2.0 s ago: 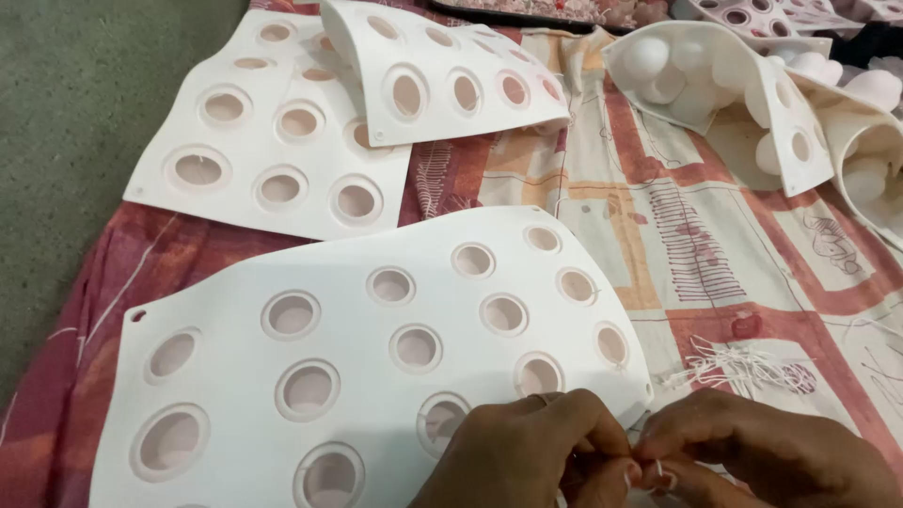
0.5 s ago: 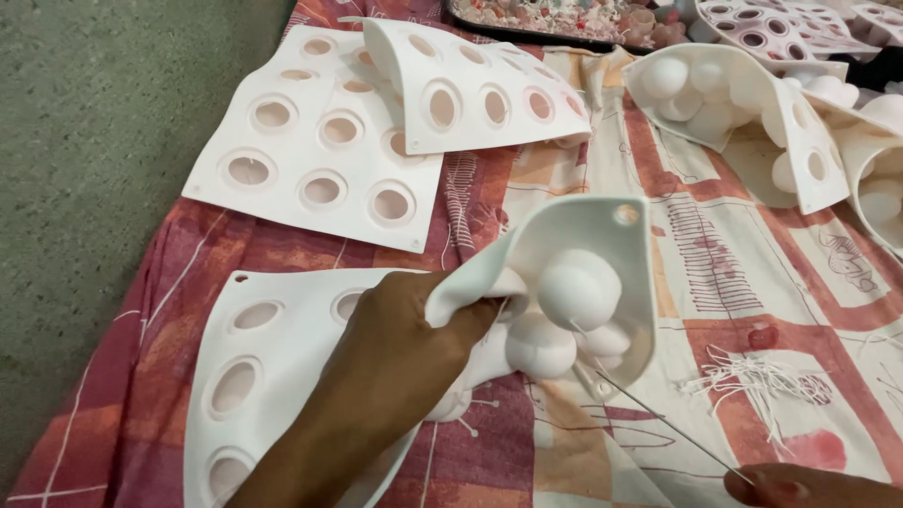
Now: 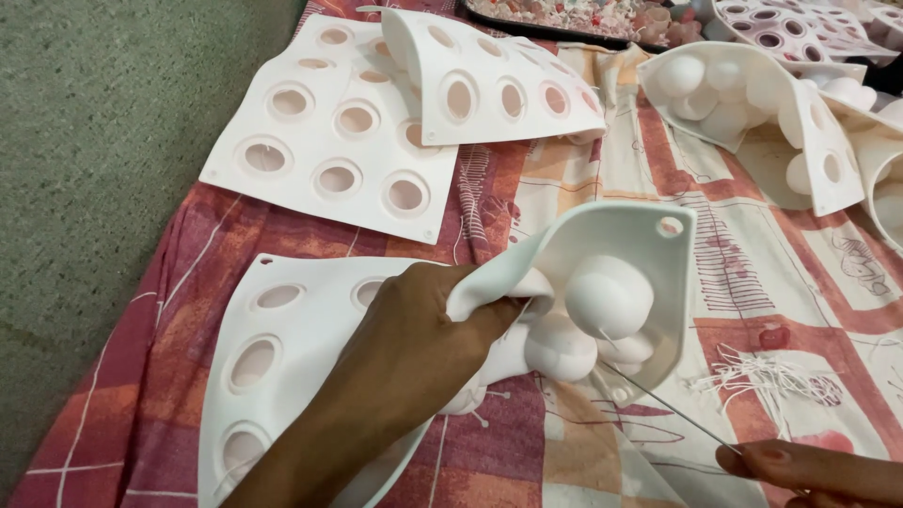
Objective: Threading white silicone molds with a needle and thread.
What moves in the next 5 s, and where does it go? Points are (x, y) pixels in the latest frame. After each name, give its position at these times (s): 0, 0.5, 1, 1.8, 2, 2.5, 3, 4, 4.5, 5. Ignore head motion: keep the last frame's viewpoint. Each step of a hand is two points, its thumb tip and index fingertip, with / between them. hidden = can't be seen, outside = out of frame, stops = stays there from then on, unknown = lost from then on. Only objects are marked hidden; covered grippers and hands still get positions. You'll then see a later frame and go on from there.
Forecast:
white silicone sphere mold: (487, 360) (503, 356) (503, 357) (508, 356) (516, 358) (456, 327) (481, 321) (401, 364) (430, 387) (426, 395)
long metal needle: hidden (702, 403) (694, 404) (648, 403) (633, 423) hidden hidden hidden hidden (665, 451)
short white thread: (610, 340) (837, 460) (797, 458) hidden hidden hidden hidden hidden hidden hidden
left hand: (522, 301)/(526, 322) (522, 315)/(517, 313) (520, 321)/(525, 307) (511, 325)/(524, 310) (509, 331)/(540, 313) (557, 402)/(574, 356) (619, 428)/(596, 392) (581, 419)/(575, 411) outside/(631, 370) outside/(624, 379)

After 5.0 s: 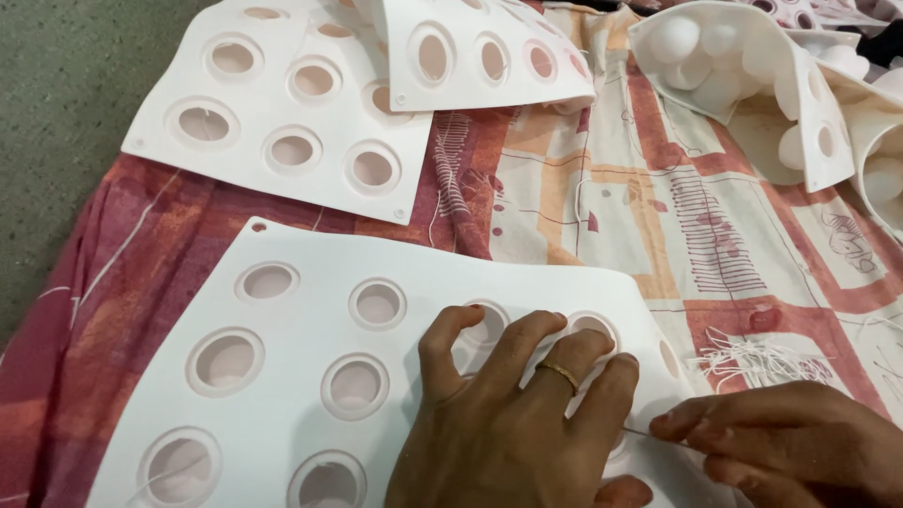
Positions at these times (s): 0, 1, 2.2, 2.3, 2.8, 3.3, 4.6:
white silicone sphere mold: (406, 388) (393, 374) (402, 391) (402, 391) (472, 411) (512, 323) (436, 306)
long metal needle: (649, 435) (672, 453) (738, 456) (838, 446) hidden hidden (558, 480)
left hand: (633, 503)/(617, 368) (551, 428)/(565, 430) (587, 386)/(576, 375) (579, 358)/(567, 346) (279, 267)/(204, 277) (148, 260)/(65, 200) (541, 441)/(547, 421)
right hand: (719, 462)/(690, 440) (744, 445)/(722, 458) (787, 424)/(766, 427) (792, 387)/(773, 395) (722, 392)/(722, 407) (769, 220)/(738, 224) (636, 503)/(618, 484)

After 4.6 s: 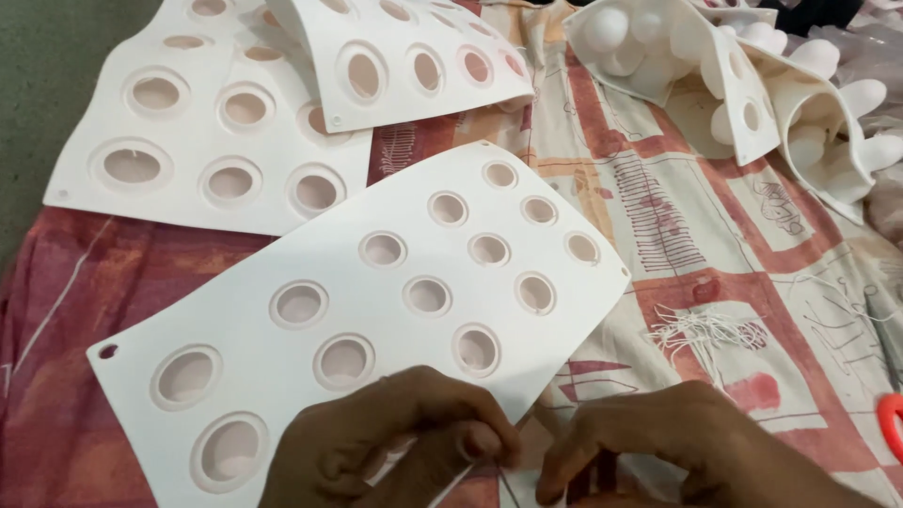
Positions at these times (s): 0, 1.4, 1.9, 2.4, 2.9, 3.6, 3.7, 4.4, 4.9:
short white thread: hidden hidden (565, 423) (549, 427) (542, 432) (555, 420) (557, 424) (561, 442) (555, 426)
bunch of white threads: (698, 333) (585, 441) (635, 401) (658, 321) (582, 382) (674, 321) stops
left hand: (486, 447)/(493, 425) (542, 488)/(531, 457) (510, 455)/(502, 443) (506, 451)/(497, 443) (505, 455)/(496, 444) (511, 453)/(498, 443) (514, 454)/(502, 448) (550, 502)/(543, 475) (488, 471)/(527, 478)
right hand: (599, 487)/(583, 470) (619, 480)/(610, 454) (668, 394)/(655, 367) (672, 321)/(658, 272) (624, 395)/(590, 364) (720, 305)/(702, 251) (710, 334)/(686, 288) (591, 507)/(588, 468) (613, 444)/(604, 426)

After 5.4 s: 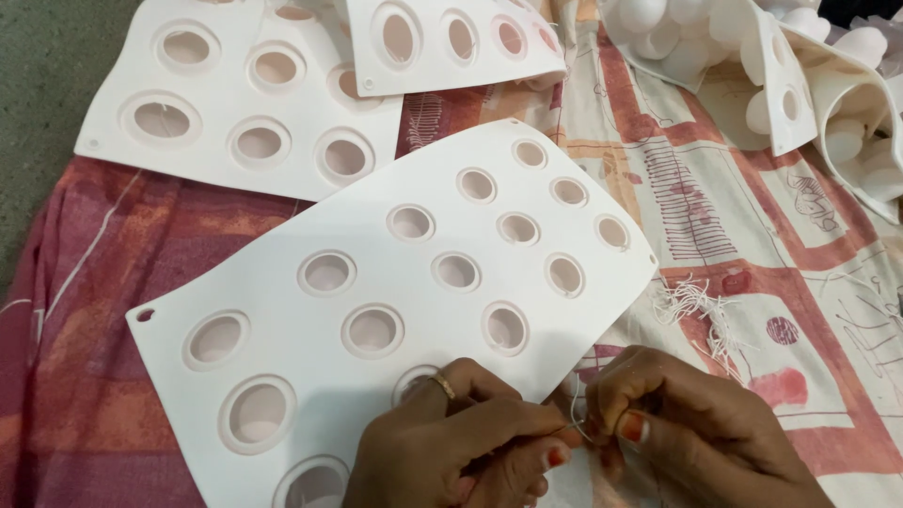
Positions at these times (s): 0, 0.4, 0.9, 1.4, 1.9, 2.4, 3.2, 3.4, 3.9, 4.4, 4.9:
white silicone sphere mold: (412, 294) (412, 294) (412, 294) (412, 294) (412, 294) (412, 294) (412, 294) (412, 294) (441, 278) (456, 240) (448, 238)
long metal needle: (567, 425) (570, 436) (568, 444) (572, 447) (569, 447) (572, 441) (578, 445) (592, 459) (707, 370) (732, 325) (653, 358)
short white thread: (576, 416) (579, 413) (589, 445) (601, 468) (603, 464) (577, 416) (592, 430) (580, 405) (628, 379) (679, 352) (770, 426)
left hand: (562, 445)/(563, 428) (573, 456)/(554, 430) (558, 456)/(552, 440) (561, 459)/(550, 442) (557, 460)/(548, 453) (560, 462)/(542, 445) (567, 460)/(550, 447) (571, 450)/(558, 440) (514, 412)/(485, 292) (423, 282)/(445, 258) (380, 265)/(387, 247)
right hand: (632, 426)/(616, 418) (612, 412)/(603, 414) (605, 441)/(594, 435) (599, 437)/(590, 438) (601, 437)/(592, 437) (606, 453)/(598, 428) (609, 456)/(608, 419) (649, 448)/(642, 423) (779, 364)/(782, 361) (811, 318)/(812, 326) (726, 385)/(733, 368)

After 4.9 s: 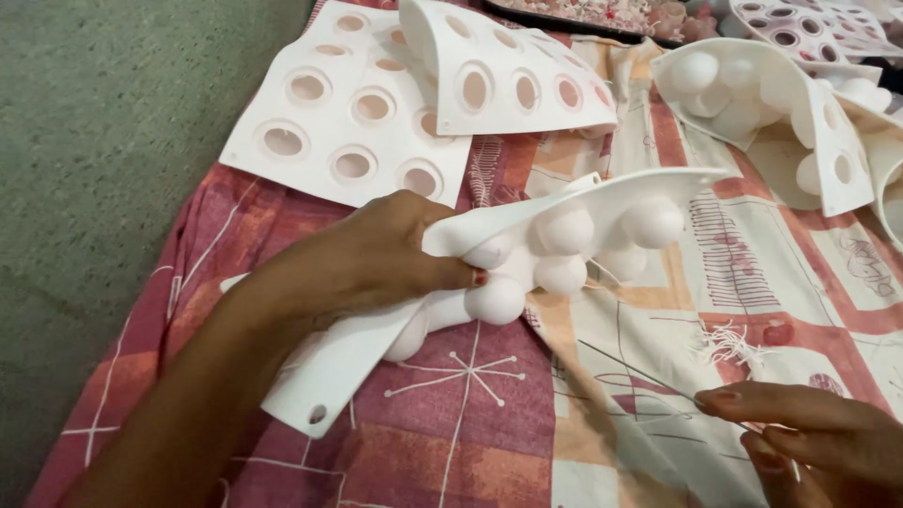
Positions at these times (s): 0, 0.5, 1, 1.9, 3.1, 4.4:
white silicone sphere mold: (487, 261) (492, 261) (487, 258) (476, 272) (480, 274) (503, 323)
long metal needle: (677, 391) (612, 337) (615, 340) (555, 336) (550, 351) (480, 308)
short white thread: (794, 468) (619, 408) (621, 402) (587, 412) (603, 442) hidden
left hand: (426, 277)/(433, 263) (383, 282)/(391, 271) (429, 281)/(439, 261) (467, 304)/(478, 268) (473, 304)/(496, 257) (458, 299)/(466, 303)
right hand: (751, 424)/(757, 406) (687, 356)/(702, 352) (682, 364)/(685, 370) (596, 359)/(592, 351) (573, 378)/(580, 373) (644, 403)/(644, 365)

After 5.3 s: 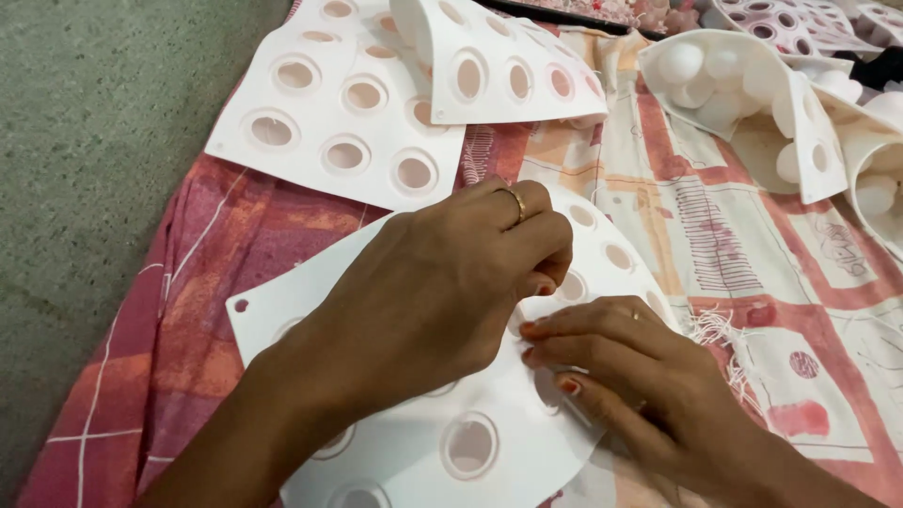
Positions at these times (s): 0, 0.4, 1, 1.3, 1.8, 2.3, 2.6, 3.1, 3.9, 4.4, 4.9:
white silicone sphere mold: (501, 353) (485, 364) (517, 349) (513, 352) (507, 338) (498, 341) (506, 340) stops
long metal needle: hidden hidden (540, 345) (564, 343) (632, 314) (725, 272) (718, 273) (677, 292) (612, 322) (602, 340) (596, 254)
bunch of white threads: (717, 336) (717, 336) (717, 336) (717, 336) (717, 336) (717, 336) (717, 336) (717, 336) (717, 336) (717, 336) (729, 349)
left hand: (517, 285)/(524, 276) (582, 355)/(585, 325) (528, 412)/(542, 305) (533, 429)/(542, 303) (543, 394)/(534, 313) (478, 242)/(444, 228) (483, 231)/(472, 219) (475, 232)/(465, 210) (570, 317)/(600, 299) (593, 286)/(605, 283) (580, 274)/(591, 294)
right hand: (570, 384)/(539, 344) (558, 362)/(553, 338) (588, 358)/(569, 337) (621, 346)/(602, 329) (674, 309)/(647, 300) (757, 243)/(730, 260) (736, 242)/(710, 270) (686, 274)/(673, 284) (674, 294)/(657, 297) (650, 360)/(646, 354) (717, 358)/(710, 327)

